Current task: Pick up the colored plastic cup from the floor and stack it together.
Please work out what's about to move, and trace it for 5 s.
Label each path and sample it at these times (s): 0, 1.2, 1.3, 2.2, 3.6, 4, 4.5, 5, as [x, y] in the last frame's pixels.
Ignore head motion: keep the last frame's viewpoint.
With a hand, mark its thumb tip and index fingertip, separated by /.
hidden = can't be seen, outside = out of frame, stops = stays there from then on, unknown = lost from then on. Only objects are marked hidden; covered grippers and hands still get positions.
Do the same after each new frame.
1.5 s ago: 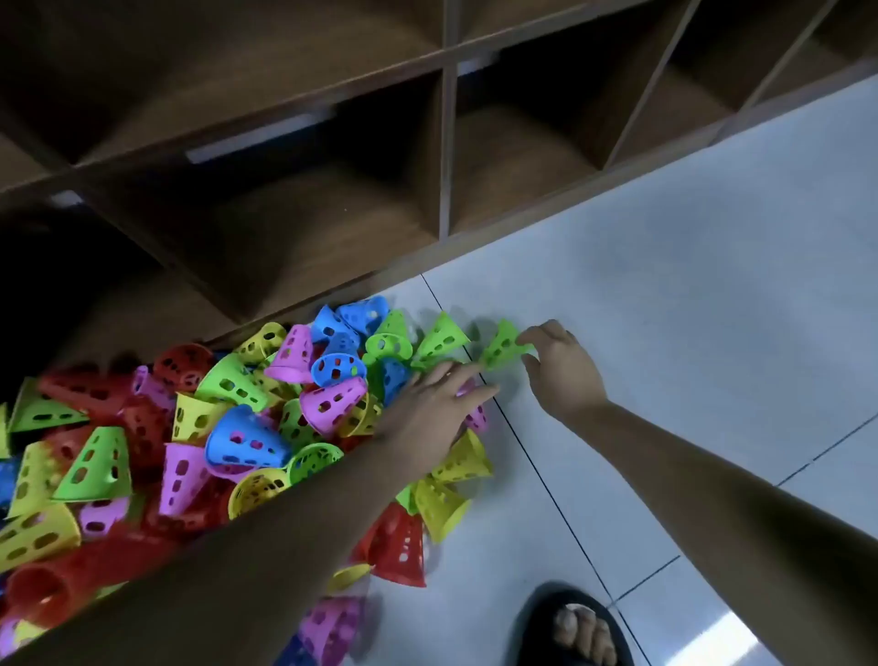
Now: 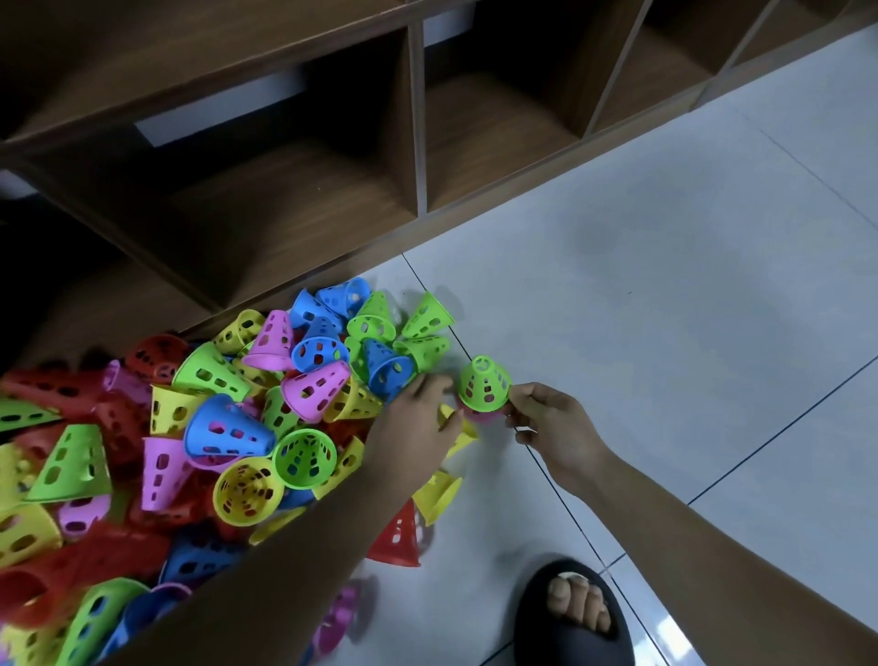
yellow plastic cup: [460, 431] [443, 418] [448, 416] hidden hidden hidden hidden hidden
blue plastic cup: hidden [398, 401] [399, 394] [479, 385] [467, 400] [467, 400] [467, 400] hidden
yellow plastic cup: [436, 494] [436, 494] [436, 494] hidden [430, 466] [435, 466] [479, 411] [493, 380]
yellow plastic cup: [343, 467] [343, 467] [343, 467] [343, 467] [355, 482] [388, 469] [411, 396] [454, 370]
left hand: [457, 410]/[448, 386] [426, 417]/[387, 379] [429, 415]/[390, 373] [486, 405]/[462, 343] [327, 520]/[331, 475] [368, 490]/[354, 461] [395, 420]/[373, 392] [437, 386]/[421, 368]
right hand: [513, 396]/[503, 404] [457, 420]/[459, 422] [463, 412]/[466, 419] [516, 406]/[515, 423] [453, 481]/[465, 493] [449, 480]/[459, 495] [511, 415]/[504, 433] [510, 377]/[499, 395]

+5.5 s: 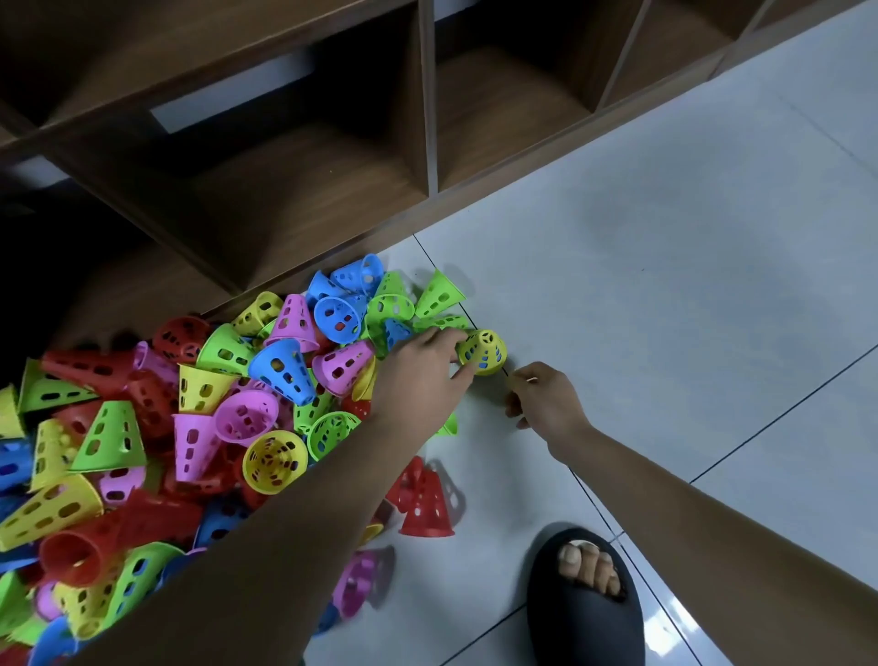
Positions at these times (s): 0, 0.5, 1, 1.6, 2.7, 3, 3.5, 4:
green plastic cup: [449, 423] [433, 416] [443, 418] [485, 326] [463, 343] hidden hidden hidden
red plastic cup: [427, 507] [424, 505] [421, 558] [479, 497] [485, 331] [474, 339] hidden hidden
blue plastic cup: [398, 334] [398, 334] [398, 334] hidden [405, 330] [404, 331] [427, 356] [417, 346]
green plastic cup: [443, 332] [443, 332] [443, 332] [443, 332] [443, 332] [443, 332] [422, 333] [420, 333]
left hand: [472, 360]/[461, 339] [430, 445]/[419, 396] [443, 440]/[425, 403] [479, 353]/[465, 307] [418, 373]/[407, 333] [419, 364]/[408, 320] [428, 353]/[403, 339] [435, 346]/[401, 329]
right hand: [514, 381]/[513, 386] [418, 513]/[454, 481] [401, 550]/[429, 505] [475, 490]/[475, 465] [490, 350]/[498, 325] [476, 355]/[481, 334] [448, 363]/[430, 321] [439, 360]/[409, 306]

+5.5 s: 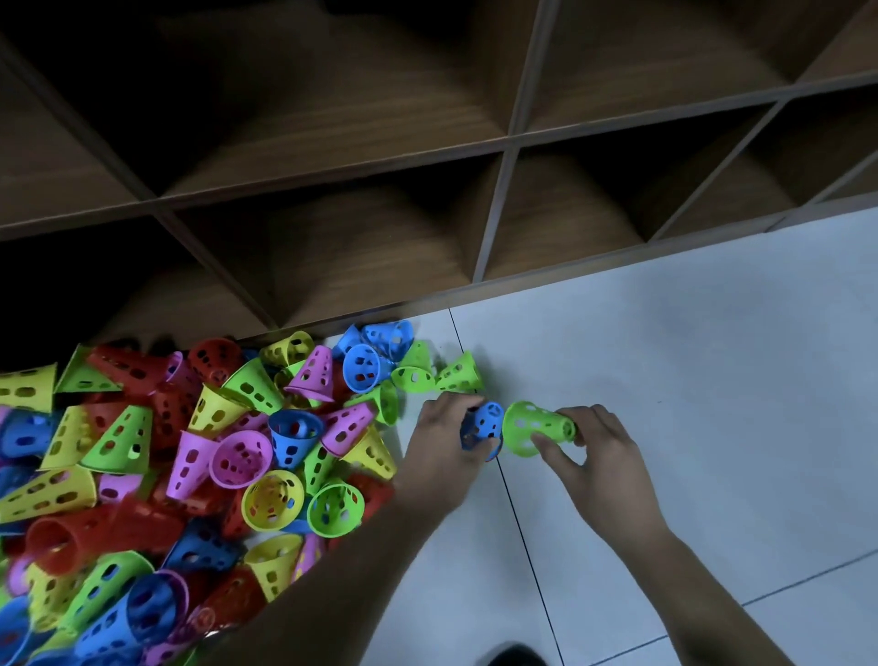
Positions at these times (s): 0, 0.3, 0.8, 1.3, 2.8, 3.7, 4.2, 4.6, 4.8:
green plastic cup: [535, 428] [505, 433] [445, 445] [426, 449] hidden hidden hidden hidden hidden
green plastic cup: [460, 373] [460, 373] [460, 373] [448, 379] [432, 458] hidden hidden hidden hidden
green plastic cup: [414, 368] [414, 368] [414, 368] [414, 368] [429, 377] [454, 382] [450, 415] [429, 462] [427, 468]
green plastic cup: [379, 402] [379, 402] [386, 406] [390, 405] [398, 416] [428, 445] [437, 461] hidden hidden
left hand: [491, 439]/[487, 406] [485, 454]/[481, 429] [382, 426]/[388, 389] [376, 424]/[376, 383] [406, 442]/[386, 386] [442, 455]/[414, 383] [448, 473]/[417, 443] [379, 523]/[357, 466] [365, 546]/[347, 482]
right hand: [539, 441]/[555, 430] [508, 443]/[524, 434] [445, 459]/[455, 433] [472, 409]/[449, 369] [456, 411]/[437, 383] [481, 390]/[490, 394] [485, 436]/[484, 448] [468, 493]/[463, 499] [459, 525]/[457, 519]

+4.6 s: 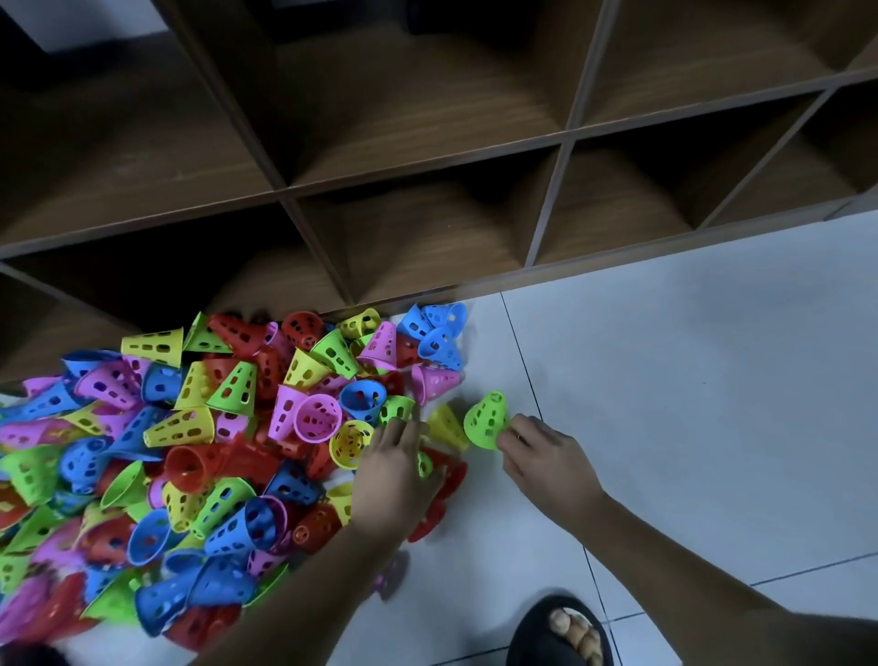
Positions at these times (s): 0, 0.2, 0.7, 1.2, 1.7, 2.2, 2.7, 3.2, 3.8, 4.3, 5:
red plastic cup: [446, 470] [446, 470] [436, 465] [436, 443] [484, 424] [471, 427] [471, 427] hidden hidden hidden hidden
green plastic cup: [423, 464] [423, 464] [408, 490] [394, 478] [442, 431] [463, 371] [472, 411] [461, 417] [473, 418] [473, 418] hidden
yellow plastic cup: [446, 427] [446, 427] [446, 427] [446, 427] [446, 427] [446, 427] [446, 427] [446, 427] [437, 450] [444, 421] [470, 422]
red plastic cup: [428, 519] [428, 519] [428, 519] [428, 519] [428, 519] [428, 519] [428, 519] [428, 537] [420, 534] [414, 473] [470, 400]
left hand: [442, 467]/[423, 419] [429, 486]/[415, 432] [387, 484]/[389, 469] [359, 471]/[362, 477] [413, 431]/[411, 431] [436, 405]/[434, 402] [449, 453]/[454, 449] [426, 522]/[417, 503] [418, 561]/[410, 537] [389, 464]/[393, 464] [442, 407]/[443, 411]
right hand: [519, 448]/[515, 451] [510, 476]/[509, 470] [440, 481]/[458, 492] [469, 453]/[469, 465] [516, 433]/[514, 443] [490, 439]/[500, 453] [513, 439]/[508, 443] [467, 425]/[466, 414] [472, 483]/[456, 457] [474, 417]/[477, 427] [523, 386]/[500, 401]

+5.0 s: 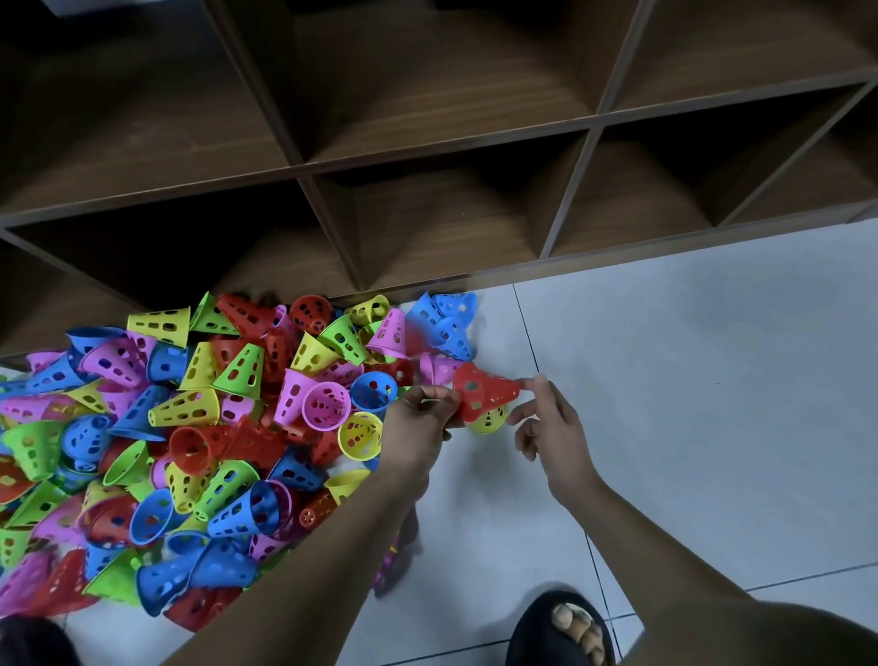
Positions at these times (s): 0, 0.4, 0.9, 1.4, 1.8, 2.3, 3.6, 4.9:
red plastic cup: [483, 391] [513, 388] [467, 404] [469, 410] [469, 410] [469, 410] hidden hidden
green plastic cup: [407, 410] [407, 410] [407, 410] [417, 421] [420, 417] [473, 400] [470, 418] hidden
yellow plastic cup: [361, 435] [361, 435] [361, 435] [365, 433] [352, 433] [372, 434] [457, 384] [447, 423]
blue plastic cup: [451, 339] [451, 339] [451, 339] [451, 339] [451, 339] [451, 339] [451, 339] [487, 373]
pink plastic cup: [327, 405] [327, 405] [327, 405] [327, 405] [327, 405] [327, 405] [327, 405] [364, 422]
left hand: [453, 397]/[454, 402] [432, 412]/[427, 411] [386, 459]/[383, 439] [391, 460]/[394, 428] [387, 448]/[383, 418] [365, 438]/[366, 431] [425, 384]/[427, 373] [355, 437]/[350, 428]
right hand: [537, 379]/[512, 394] [518, 367]/[528, 389] [467, 400]/[472, 385] [429, 420]/[423, 396] [428, 412]/[436, 414] [505, 395]/[505, 411] [480, 429]/[485, 403] [491, 366]/[498, 364]

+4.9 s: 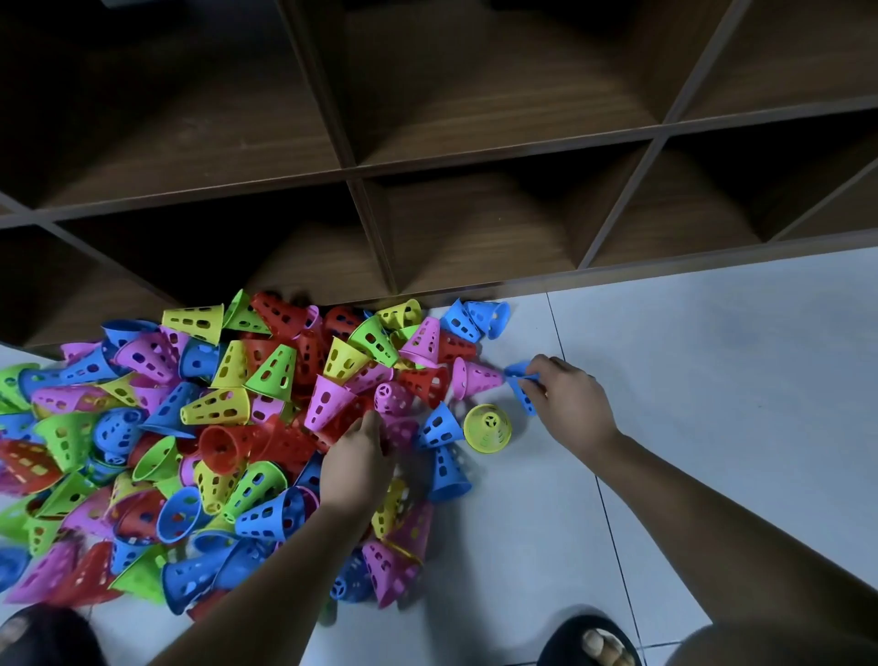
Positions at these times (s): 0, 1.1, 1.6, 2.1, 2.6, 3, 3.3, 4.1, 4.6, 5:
blue plastic cup: [523, 386] [496, 430] hidden hidden hidden hidden hidden hidden hidden hidden
pink plastic cup: [398, 431] [470, 396] [492, 418] [487, 429] [487, 429] [487, 429] [487, 429] hidden hidden hidden
pink plastic cup: [475, 378] [475, 378] [475, 378] [475, 378] [470, 377] [520, 369] [532, 365] [515, 404] [486, 428] [486, 428]
blue plastic cup: [440, 427] [440, 427] [440, 427] [451, 431] [440, 428] [446, 411] [467, 394] [494, 433] hidden hidden
left hand: [385, 444]/[381, 436] [456, 435]/[452, 434] [479, 453]/[484, 446] [450, 449]/[452, 434] [428, 428]/[437, 411] [427, 417]/[422, 413] [432, 389]/[428, 389] [450, 420]/[464, 425] [451, 481]/[440, 477] [440, 475]/[434, 473]
right hand: [528, 379]/[534, 378] [523, 421]/[519, 425] [511, 407]/[516, 429] [513, 401]/[503, 393] [499, 398]/[469, 371] [555, 399]/[527, 377] [556, 388]/[556, 378] [545, 392]/[547, 424] [521, 443]/[524, 456] [508, 360]/[511, 368]

